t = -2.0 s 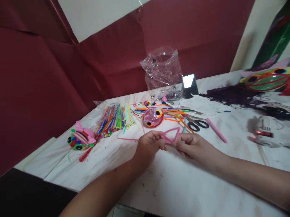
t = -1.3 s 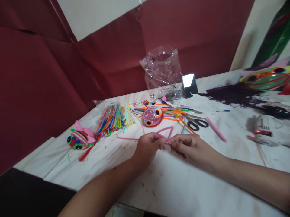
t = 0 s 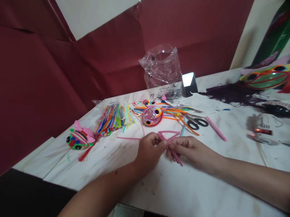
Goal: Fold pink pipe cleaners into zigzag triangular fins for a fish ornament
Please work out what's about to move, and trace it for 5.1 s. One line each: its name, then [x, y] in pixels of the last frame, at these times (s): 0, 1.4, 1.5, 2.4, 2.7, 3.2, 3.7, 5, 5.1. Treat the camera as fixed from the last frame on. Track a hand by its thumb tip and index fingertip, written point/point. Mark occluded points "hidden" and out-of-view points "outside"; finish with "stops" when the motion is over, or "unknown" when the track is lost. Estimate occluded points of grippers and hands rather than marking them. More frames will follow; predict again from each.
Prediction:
pink pipe cleaner triangle: [169, 139] [171, 140] [170, 141] [168, 136] [168, 135] [169, 141] [180, 158] [170, 143] [171, 143]
left hand: [166, 141]/[164, 145] [172, 149]/[171, 152] [173, 150]/[172, 153] [169, 144]/[170, 147] [162, 136]/[161, 139] [163, 139]/[161, 143] [174, 153]/[170, 153] [161, 139]/[161, 140] [164, 140]/[162, 142]
right hand: [168, 144]/[169, 155] [169, 147]/[169, 151] [169, 147]/[171, 153] [170, 143]/[173, 150] [171, 141]/[175, 148] [172, 141]/[170, 143] [177, 149]/[172, 151] [169, 151]/[168, 155] [169, 151]/[168, 154]

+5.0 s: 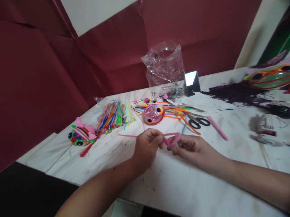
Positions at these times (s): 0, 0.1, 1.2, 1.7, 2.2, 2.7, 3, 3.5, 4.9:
pink pipe cleaner triangle: [171, 140] [172, 141] [176, 139] [167, 134] [172, 136] [170, 141] [168, 149] [171, 139] [168, 136]
left hand: [162, 137]/[162, 138] [165, 138]/[164, 140] [170, 143]/[168, 146] [163, 136]/[161, 140] [169, 139]/[166, 145] [167, 137]/[165, 143] [167, 137]/[165, 143] [171, 140]/[166, 145] [166, 138]/[164, 141]
right hand: [170, 148]/[169, 153] [170, 148]/[169, 152] [174, 145]/[181, 151] [171, 138]/[172, 144] [173, 140]/[179, 146] [173, 148]/[178, 152] [174, 155]/[179, 158] [174, 145]/[179, 149] [171, 143]/[172, 145]

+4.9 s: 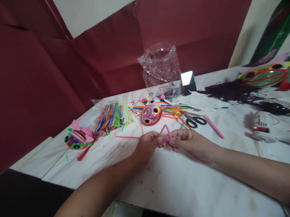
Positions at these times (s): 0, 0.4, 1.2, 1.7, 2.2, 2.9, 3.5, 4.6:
pink pipe cleaner triangle: [165, 136] [165, 136] [157, 134] [165, 139] [165, 140] [137, 119] [148, 124] [157, 131]
long pink pipe cleaner: [135, 137] [135, 137] [135, 137] [135, 137] [135, 137] [113, 146] [166, 127] [164, 133]
left hand: [164, 138]/[161, 142] [165, 141]/[162, 143] [159, 135]/[159, 140] [165, 143]/[164, 147] [168, 146]/[165, 148] [138, 123]/[135, 127] [148, 130]/[147, 132] [157, 135]/[158, 136]
right hand: [168, 143]/[169, 145] [168, 140]/[171, 145] [231, 156]/[243, 165] [197, 147]/[201, 151] [165, 145]/[178, 154] [133, 142]/[130, 146] [172, 129]/[173, 133] [168, 132]/[172, 138]

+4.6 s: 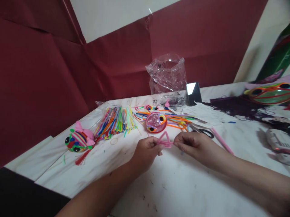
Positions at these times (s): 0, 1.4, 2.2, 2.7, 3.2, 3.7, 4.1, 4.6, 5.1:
pink pipe cleaner triangle: [164, 140] [169, 142] [168, 142] [168, 143] [168, 145] [170, 145] [170, 142] [169, 143] [166, 145]
long pink pipe cleaner: [172, 143] [172, 148] [172, 149] [172, 150] [172, 151] [173, 152] [172, 149] stops
left hand: [165, 146]/[165, 146] [165, 142]/[166, 150] [167, 145]/[164, 148] [166, 144]/[162, 149] [167, 145]/[163, 149] [171, 150]/[165, 146] [172, 152]/[167, 150] [171, 151]/[167, 147] [170, 152]/[167, 154]
right hand: [177, 143]/[180, 149] [175, 146]/[177, 153] [175, 148]/[177, 152] [172, 150]/[174, 154] [172, 152]/[175, 155] [173, 152]/[178, 155] [173, 149]/[177, 152] [172, 149]/[177, 152] [169, 151]/[173, 157]

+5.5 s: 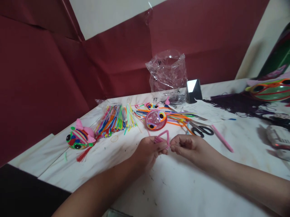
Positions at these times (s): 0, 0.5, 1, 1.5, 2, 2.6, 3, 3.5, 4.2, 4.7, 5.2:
pink pipe cleaner triangle: [163, 139] [166, 143] [166, 147] [173, 156] [167, 145] [165, 142] [168, 143] [169, 144] [170, 144] [171, 143] [174, 153]
long pink pipe cleaner: [169, 146] [214, 145] [181, 132] [156, 110] [140, 113] [140, 121] [140, 116] [134, 122] [144, 120] [144, 119] [152, 118]
thick pink stick: [222, 139] [222, 139] [204, 132] [208, 134] stops
left hand: [168, 144]/[166, 148] [171, 147]/[167, 152] [172, 155]/[169, 159] [169, 157]/[175, 157] [171, 150]/[166, 147] [169, 149]/[165, 150] [171, 149]/[170, 149] [171, 149]/[169, 150] [170, 146]/[165, 146] [170, 144]/[166, 142] [169, 150]/[169, 154]
right hand: [170, 147]/[173, 152] [174, 148]/[174, 151] [176, 149]/[177, 159] [177, 159]/[170, 160] [173, 152]/[174, 161] [172, 151]/[169, 156] [176, 153]/[179, 160] [172, 153]/[170, 157] [173, 153]/[173, 157] [173, 152]/[177, 158] [175, 143]/[173, 146]

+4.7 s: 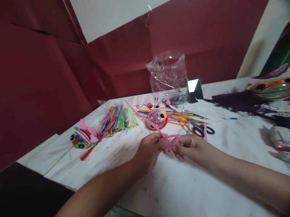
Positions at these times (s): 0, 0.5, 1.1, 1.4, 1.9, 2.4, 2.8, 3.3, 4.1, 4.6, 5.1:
pink pipe cleaner triangle: [171, 141] [174, 151] [175, 158] [177, 158] [174, 159] [173, 146] [170, 145] [164, 139] [176, 141] stops
long pink pipe cleaner: [144, 118] [152, 118] [159, 116] [166, 118] [153, 122] [172, 185] [171, 185] [170, 185] [181, 185] [181, 185] [174, 184]
left hand: [169, 143]/[166, 140] [169, 148]/[170, 152] [169, 155]/[172, 160] [171, 154]/[173, 157] [170, 155]/[171, 160] [166, 147]/[168, 150] [166, 148]/[171, 149] [162, 139]/[163, 141] [170, 143]/[170, 145] [170, 144]/[169, 145] [168, 142]/[169, 145]
right hand: [173, 151]/[177, 155] [175, 141]/[173, 144] [178, 151]/[180, 155] [176, 149]/[178, 152] [178, 153]/[177, 155] [176, 141]/[174, 145] [169, 147]/[170, 149] [171, 137]/[168, 135] [169, 145]/[170, 147] [169, 148]/[170, 147] [169, 144]/[171, 148]

